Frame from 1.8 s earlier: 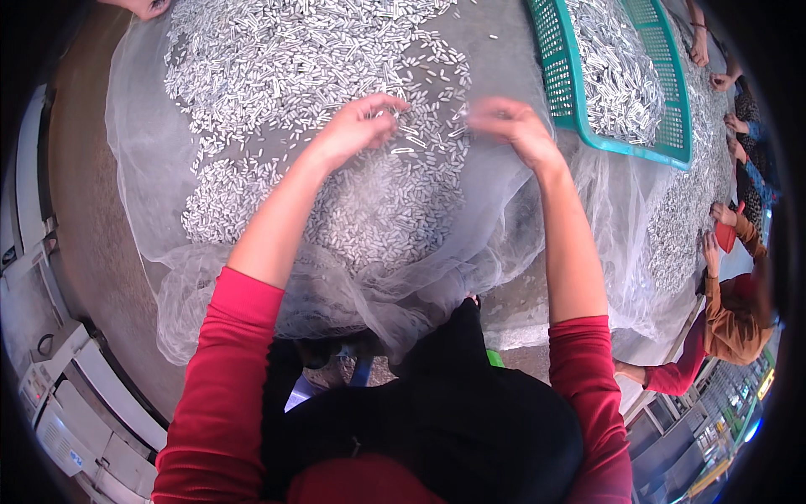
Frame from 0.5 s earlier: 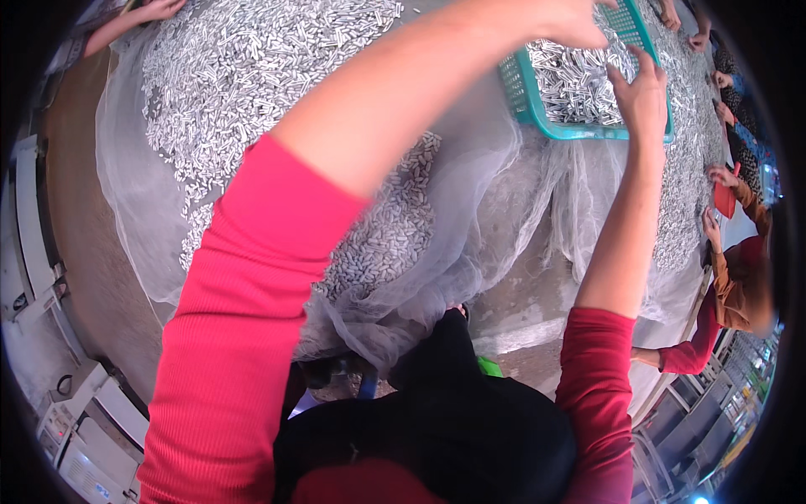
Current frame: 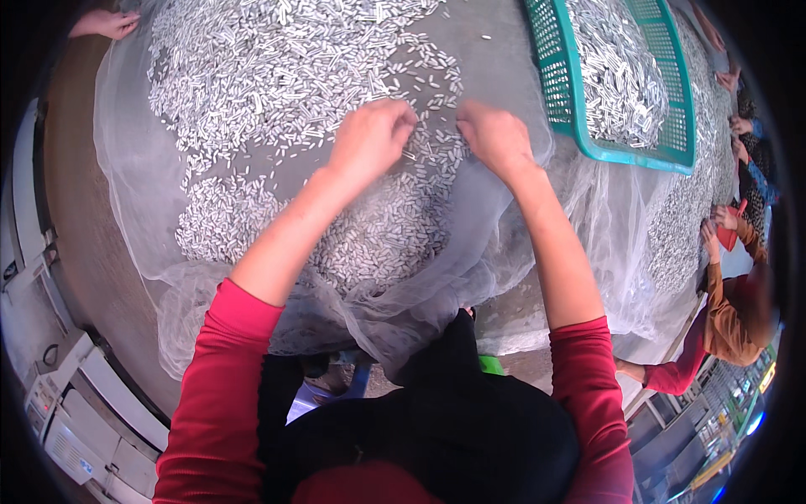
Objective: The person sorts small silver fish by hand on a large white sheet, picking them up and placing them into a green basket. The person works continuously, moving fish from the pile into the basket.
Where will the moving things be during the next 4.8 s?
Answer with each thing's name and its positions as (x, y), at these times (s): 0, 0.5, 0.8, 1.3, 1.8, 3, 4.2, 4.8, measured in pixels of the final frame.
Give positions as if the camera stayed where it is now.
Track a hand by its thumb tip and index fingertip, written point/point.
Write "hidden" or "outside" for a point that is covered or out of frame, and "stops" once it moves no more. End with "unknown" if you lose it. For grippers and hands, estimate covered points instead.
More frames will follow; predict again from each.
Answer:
left hand: (410, 124)/(410, 117) (406, 127)/(417, 116) (409, 121)/(419, 110) (410, 113)/(423, 105) (403, 98)/(406, 95) (397, 114)/(393, 108) (465, 163)/(465, 118) (379, 95)/(382, 83)
right hand: (463, 126)/(462, 118) (475, 138)/(469, 128) (472, 142)/(466, 136) (462, 144)/(469, 121) (421, 154)/(410, 144) (446, 152)/(448, 153) (495, 105)/(474, 105) (437, 106)/(434, 102)

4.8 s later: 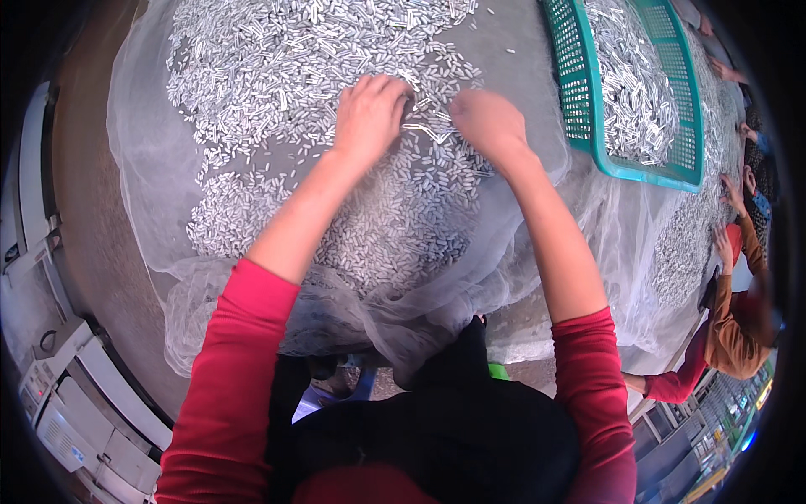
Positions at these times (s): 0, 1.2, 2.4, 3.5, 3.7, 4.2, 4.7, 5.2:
handful of small silver fish: hidden (422, 98) (439, 102) hidden hidden (385, 76) (386, 96) (386, 94)
left hand: (405, 101)/(409, 90) (430, 114)/(437, 113) (461, 111)/(450, 105) (420, 139)/(420, 131) (396, 103)/(399, 93) (405, 79)/(396, 78) (397, 104)/(404, 97) (427, 99)/(428, 88)
right hand: (460, 115)/(456, 112) (507, 141)/(503, 142) (493, 168)/(492, 159) (452, 114)/(449, 106) (464, 122)/(457, 109) (464, 97)/(451, 82) (429, 94)/(440, 89) (480, 92)/(472, 86)

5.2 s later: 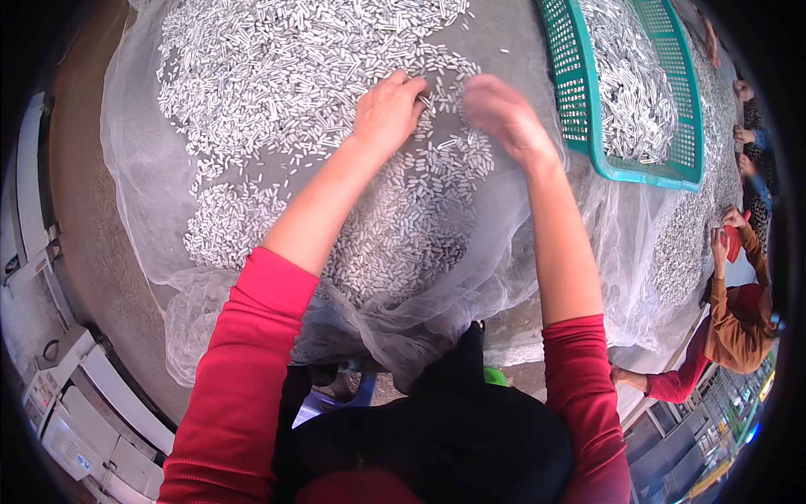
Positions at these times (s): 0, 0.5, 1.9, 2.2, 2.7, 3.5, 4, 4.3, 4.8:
left hand: (420, 103)/(420, 92) (379, 90)/(394, 79) (443, 144)/(439, 138) (446, 135)/(442, 132) (529, 156)/(529, 142) (292, 225)/(296, 217) (291, 150)/(295, 144) (303, 139)/(309, 131) (371, 105)/(367, 92)
right hand: (474, 95)/(465, 89) (476, 131)/(489, 130) (485, 125)/(483, 125) (544, 127)/(536, 119) (557, 103)/(534, 103) outside (330, 150)/(338, 105) (372, 189)/(380, 151) (402, 95)/(414, 80)

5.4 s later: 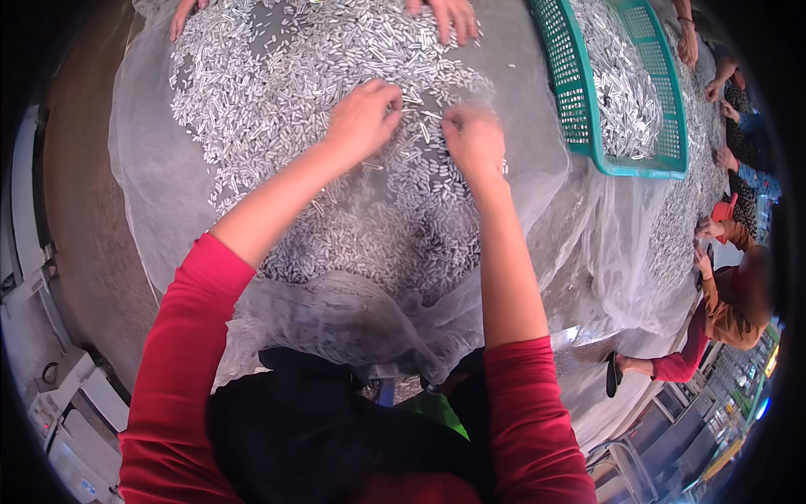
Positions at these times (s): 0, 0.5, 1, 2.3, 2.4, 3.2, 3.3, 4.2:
handful of small silver fish: hidden hidden (462, 137) (483, 151) (484, 149) hidden hidden hidden
left hand: (395, 113)/(397, 104) (385, 71)/(388, 77) (411, 84)/(414, 74) (407, 109)/(406, 112) (409, 128)/(406, 125) (399, 79)/(401, 87) (398, 92)/(394, 97) (376, 108)/(384, 101)
right hand: (446, 122)/(449, 114) (426, 106)/(430, 99) (465, 121)/(459, 109) (483, 125)/(475, 124) (478, 121)/(472, 123) (440, 114)/(444, 111) (437, 115)/(441, 112) (416, 139)/(426, 137)

